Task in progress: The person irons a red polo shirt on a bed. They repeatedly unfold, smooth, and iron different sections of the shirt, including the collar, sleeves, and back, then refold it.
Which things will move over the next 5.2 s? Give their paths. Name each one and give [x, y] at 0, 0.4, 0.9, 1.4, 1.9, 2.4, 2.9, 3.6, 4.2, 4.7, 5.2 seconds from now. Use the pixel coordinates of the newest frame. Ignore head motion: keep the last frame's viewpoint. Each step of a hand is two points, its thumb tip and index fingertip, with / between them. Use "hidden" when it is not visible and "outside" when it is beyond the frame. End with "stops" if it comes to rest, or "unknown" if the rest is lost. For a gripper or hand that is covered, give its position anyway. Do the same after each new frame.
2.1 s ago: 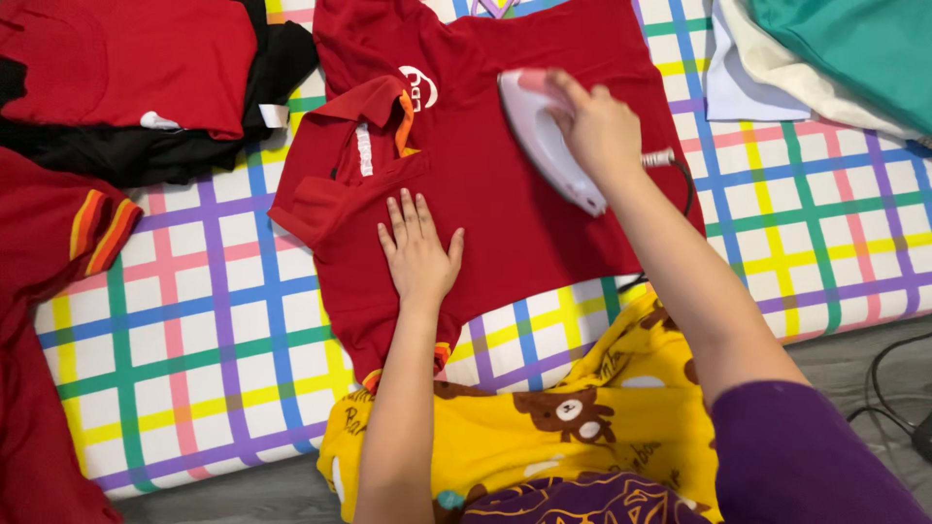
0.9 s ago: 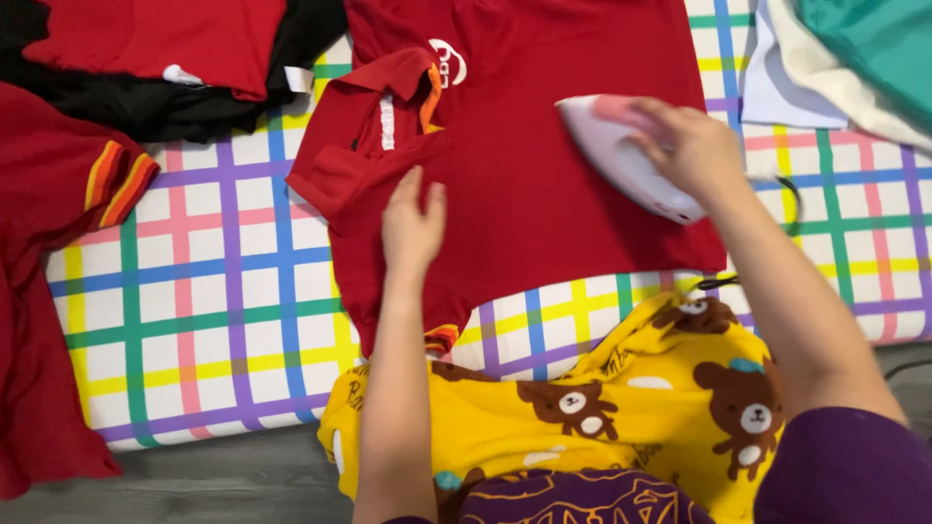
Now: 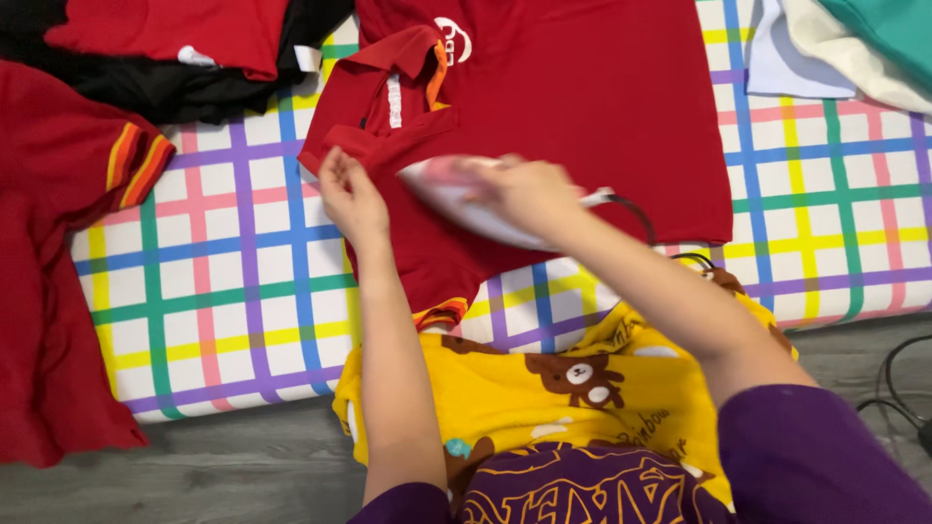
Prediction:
red polo shirt: [524, 116] [522, 120] [522, 120] [523, 125] [525, 119] [548, 172] [533, 191] [539, 192] [522, 216] [513, 228] [513, 228]
pink and white iron: [481, 201] [728, 154] [909, 149] [886, 171] [847, 178] stops
left hand: [352, 158]/[339, 147] [426, 179]/[373, 153] [396, 196]/[336, 185] [394, 229]/[367, 232] [391, 265]/[384, 261] [407, 333]/[385, 318] [378, 189]/[342, 160] [303, 191]/[308, 197] [368, 41]/[341, 50] [343, 51]/[330, 38] [345, 6]/outside
right hand: [472, 197]/[463, 166] [730, 122]/[759, 88] [909, 158]/outside [829, 188]/[877, 174] [725, 239]/[753, 225] [737, 284]/[736, 256] [581, 223]/[589, 180] [345, 201]/[337, 170] [679, 31]/[695, 14] [715, 26]/[724, 28] [721, 33]/[716, 21]

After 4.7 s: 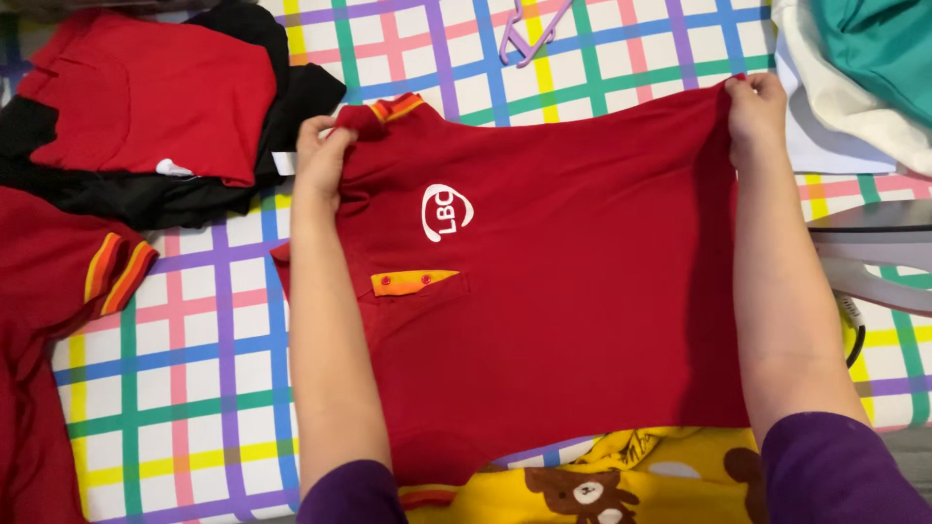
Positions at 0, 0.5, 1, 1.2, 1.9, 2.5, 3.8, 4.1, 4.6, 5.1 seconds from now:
red polo shirt: [524, 284] [523, 285] [521, 277] [526, 266] [532, 272] [548, 261] [520, 269] [527, 274] [524, 262] [525, 267]
pink and white iron: [881, 259] [881, 259] [881, 259] [881, 259] [881, 259] [881, 259] [466, 221] [430, 211] [515, 184] [497, 181]
left hand: [352, 132]/[340, 121] [354, 90]/[333, 77] [422, 99]/[400, 84] [414, 60]/[399, 45] [546, 174]/[521, 119] [467, 190]/[427, 157] [363, 261]/[330, 255] [353, 269]/[340, 262] [358, 270]/[346, 260] [368, 262]/[334, 257]
right hand: [726, 82]/[736, 82] [732, 91]/[725, 79] [705, 87]/[716, 91] [718, 84]/[735, 78] [713, 172]/[727, 153] [857, 291]/outside [465, 217]/[493, 178] [421, 206]/[451, 165] [514, 182]/[545, 148] [498, 186]/[526, 144]

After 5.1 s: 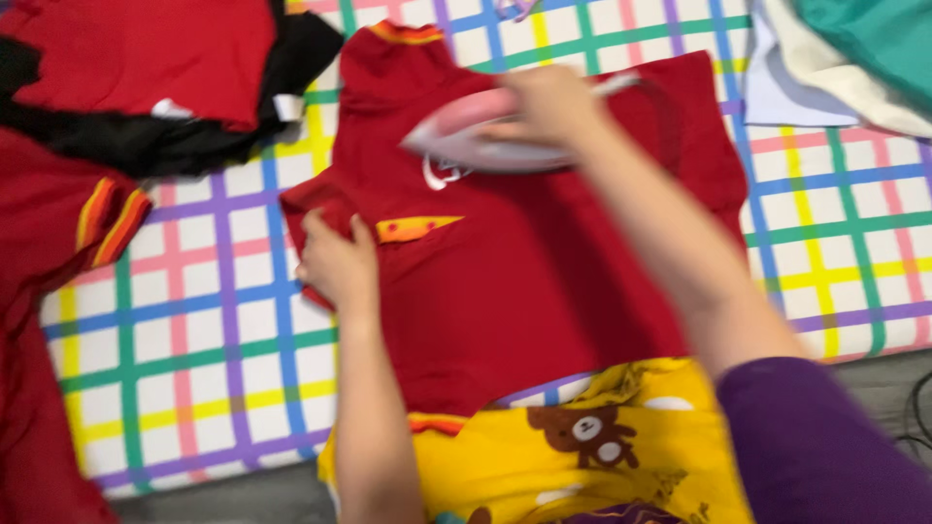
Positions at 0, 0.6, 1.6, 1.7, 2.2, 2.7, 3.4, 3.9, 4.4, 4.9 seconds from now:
pink and white iron: [491, 134] [669, 97] [705, 124] [701, 131] [617, 125] [668, 156] [660, 226] [787, 201] [685, 153] [505, 130]
left hand: [356, 220]/[319, 214] [349, 219]/[327, 203] [372, 213]/[363, 215] [393, 216]/[363, 221] [395, 221]/[367, 227] [398, 221]/[370, 229] [400, 218]/[370, 226] [400, 220]/[371, 228] [395, 225]/[368, 234] [395, 227]/[365, 234]
right hand: [491, 139]/[519, 97] [670, 91]/[714, 68] [713, 102]/[766, 94] [698, 116]/[750, 110] [610, 119]/[664, 93] [665, 160]/[721, 130] [658, 233]/[693, 185] [787, 177]/[842, 148] [685, 146]/[723, 100] [506, 132]/[514, 82]

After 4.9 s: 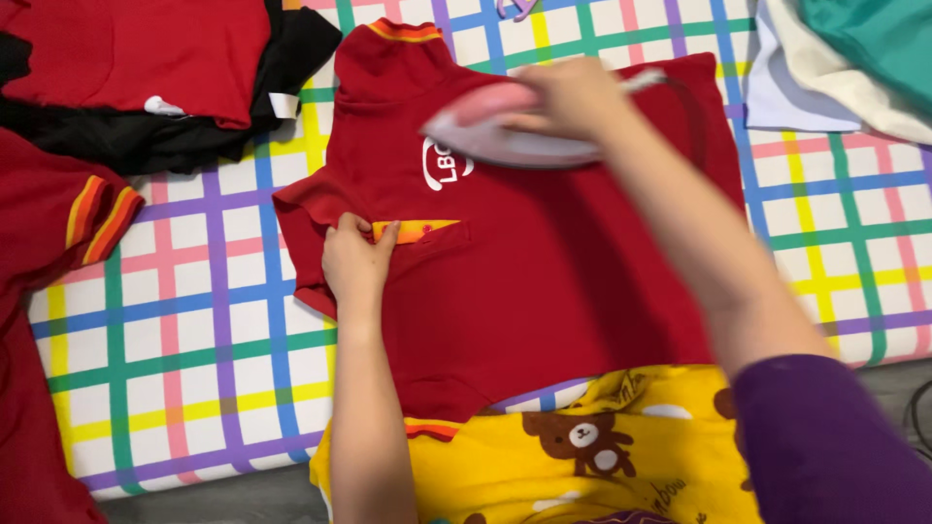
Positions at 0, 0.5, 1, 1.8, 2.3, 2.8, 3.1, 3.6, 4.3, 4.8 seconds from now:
pink and white iron: [510, 128] [626, 104] [514, 135] [485, 170] [694, 159] [772, 192] [786, 188] [858, 141] [798, 161] [699, 213]
left hand: [395, 226]/[364, 233] [394, 227]/[364, 233] [396, 226]/[368, 226] [371, 224]/[366, 224] [366, 221]/[360, 217] [442, 220]/[428, 196] [515, 249]/[482, 202] [521, 242]/[488, 195] [838, 285]/[803, 233] [690, 247]/[670, 227]
right hand: [511, 130]/[520, 78] [631, 98]/[664, 61] [519, 137]/[541, 97] [484, 172]/[516, 132] [692, 127]/[746, 124] [782, 167]/[838, 164] [793, 158]/[851, 158] [921, 140]/[912, 149] [816, 219]/[814, 205] [712, 221]/[748, 193]

